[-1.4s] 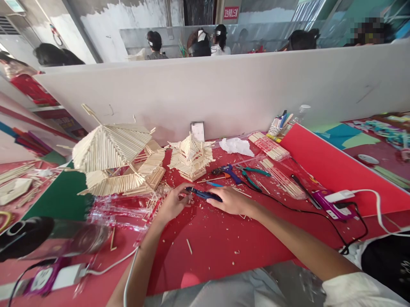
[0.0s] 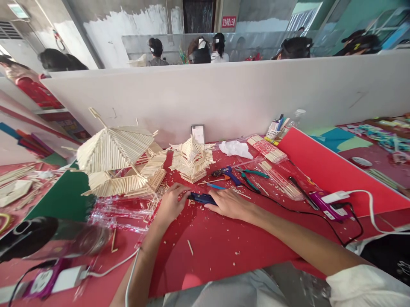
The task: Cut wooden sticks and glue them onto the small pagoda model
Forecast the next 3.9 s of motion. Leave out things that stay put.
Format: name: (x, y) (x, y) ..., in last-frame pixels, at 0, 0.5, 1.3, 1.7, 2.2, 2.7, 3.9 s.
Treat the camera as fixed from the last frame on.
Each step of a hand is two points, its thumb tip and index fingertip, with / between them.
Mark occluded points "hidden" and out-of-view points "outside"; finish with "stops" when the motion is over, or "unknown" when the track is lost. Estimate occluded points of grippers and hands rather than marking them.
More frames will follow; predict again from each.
blue-handled cutters: (203, 199) (192, 196) (208, 201) stops
blue hot glue gun: (227, 173) (227, 173) (227, 173) (227, 173) (227, 172) (228, 169) (214, 162)
short wooden stick piece: hidden hidden hidden (181, 189) (185, 189) (186, 186) (188, 177)
left hand: (188, 191)/(192, 190) (178, 190)/(181, 192) (180, 186)/(180, 186) (183, 188)/(183, 187) (185, 189)/(186, 188) (185, 187)/(185, 186) (187, 178)/(188, 177)
right hand: (206, 205)/(211, 197) (194, 203)/(199, 190) (213, 208)/(217, 195) (206, 212)/(216, 196) (229, 177)/(234, 176) (234, 172)/(232, 170) (210, 167)/(214, 172)

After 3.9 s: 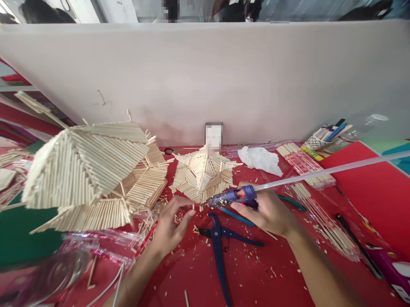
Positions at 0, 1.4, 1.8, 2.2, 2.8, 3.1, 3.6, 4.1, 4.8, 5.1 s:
blue hot glue gun: (237, 196) (237, 200) (241, 199) (241, 198) (238, 203) (240, 206) (243, 199) (245, 198) stops
right hand: (229, 202)/(234, 207) (229, 207)/(239, 208) (231, 206)/(243, 208) (233, 204)/(244, 208) (230, 208)/(243, 211) (231, 213)/(247, 215) (236, 206)/(246, 212) (237, 204)/(239, 209) (237, 203)/(238, 208) (234, 202)/(236, 207)

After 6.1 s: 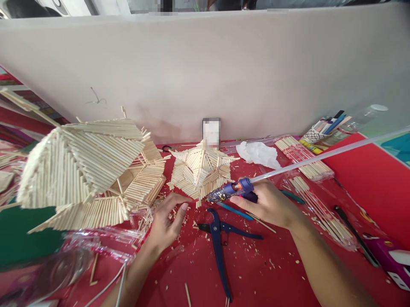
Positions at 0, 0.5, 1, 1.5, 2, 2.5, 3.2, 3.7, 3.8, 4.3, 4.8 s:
blue hot glue gun: (234, 190) (237, 191) (238, 191) (245, 198) (246, 228) (250, 216) (250, 223) stops
long wooden stick: hidden hidden hidden (216, 207) (216, 207) (216, 207) (219, 207) (220, 219) (220, 227) (228, 283) (201, 271)
left hand: (185, 204)/(192, 203) (184, 202)/(191, 203) (182, 201)/(188, 201) (177, 199)/(182, 198) (179, 207)/(184, 205) (178, 207)/(184, 204) (181, 206)/(185, 201) (181, 205)/(183, 204) (181, 206)/(181, 206) (187, 232)/(191, 233) (201, 239)/(200, 224)
right hand: (228, 197)/(226, 199) (231, 199)/(232, 203) (230, 197)/(230, 201) (237, 202)/(241, 204) (250, 220)/(254, 221) (245, 206)/(249, 202) (230, 201)/(225, 201) (233, 205)/(226, 208) (230, 211)/(225, 215) (236, 263)/(233, 261) (204, 251)/(209, 246)

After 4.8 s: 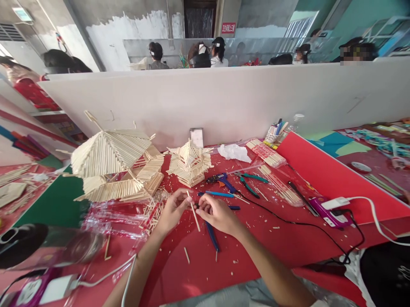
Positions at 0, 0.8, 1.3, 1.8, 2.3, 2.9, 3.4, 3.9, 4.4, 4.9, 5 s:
blue-handled cutters: (209, 217) (212, 203) (207, 205) (205, 204) (204, 203) (204, 203) (202, 204) (203, 203) (211, 205) (212, 211) (213, 211)
long wooden stick: (193, 211) (185, 211) (185, 211) (185, 211) (184, 211) (184, 210) (182, 215) (177, 215) (183, 218) stops
left hand: (193, 198)/(192, 194) (191, 201)/(192, 192) (191, 202)/(193, 192) (191, 202)/(194, 193) (190, 201)/(193, 192) (186, 203)/(196, 192) (187, 203)/(195, 195) (185, 200)/(191, 196) (182, 202)/(189, 200) (187, 200)/(190, 202) (189, 201)/(192, 202)
right hand: (196, 211)/(200, 209) (222, 210)/(213, 200) (208, 210)/(203, 205) (207, 208)/(203, 205) (205, 207)/(202, 204) (205, 208)/(210, 203) (205, 208)/(210, 206) (207, 206)/(213, 205) (215, 211)/(223, 202) (209, 198)/(207, 192) (205, 195)/(202, 188)

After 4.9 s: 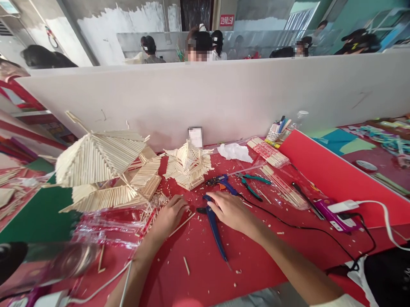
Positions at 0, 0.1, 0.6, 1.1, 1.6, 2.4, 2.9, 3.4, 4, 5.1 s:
left hand: (186, 206)/(189, 207) (187, 206)/(191, 207) (189, 207)/(191, 211) (172, 209)/(171, 216) (166, 201)/(169, 194) (169, 199)/(169, 201) (168, 198)/(170, 198) (168, 197)/(170, 195) (168, 196)/(172, 192) (176, 197)/(177, 199)
right hand: (209, 203)/(207, 196) (204, 200)/(201, 191) (190, 221)/(189, 222) (215, 194)/(216, 200) (224, 184)/(231, 185) (233, 187)/(230, 183) (216, 189)/(215, 194) (214, 187)/(216, 196) (216, 189)/(216, 200) (225, 191)/(226, 188)

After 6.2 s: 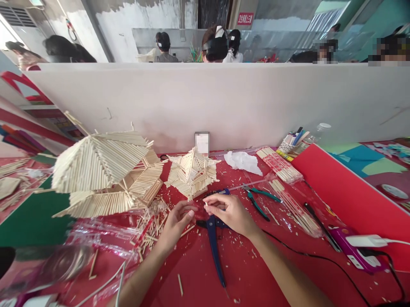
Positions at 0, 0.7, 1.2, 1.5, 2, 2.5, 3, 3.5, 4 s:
short wooden stick piece: (206, 205) (196, 198) (194, 199) (194, 199) (193, 199) (193, 199) (192, 199) (192, 199) hidden
left hand: (194, 210)/(194, 206) (181, 213)/(181, 224) (178, 217)/(177, 232) (182, 212)/(182, 215) (180, 212)/(181, 213) (178, 211)/(178, 215) (178, 211)/(178, 215) unknown
right hand: (205, 207)/(202, 204) (195, 201)/(196, 198) (193, 201)/(194, 199) (192, 200)/(192, 199) (193, 200)/(191, 200) (194, 199)/(191, 200) (193, 199)/(191, 201) (204, 225)/(194, 217) (194, 244)/(186, 231)

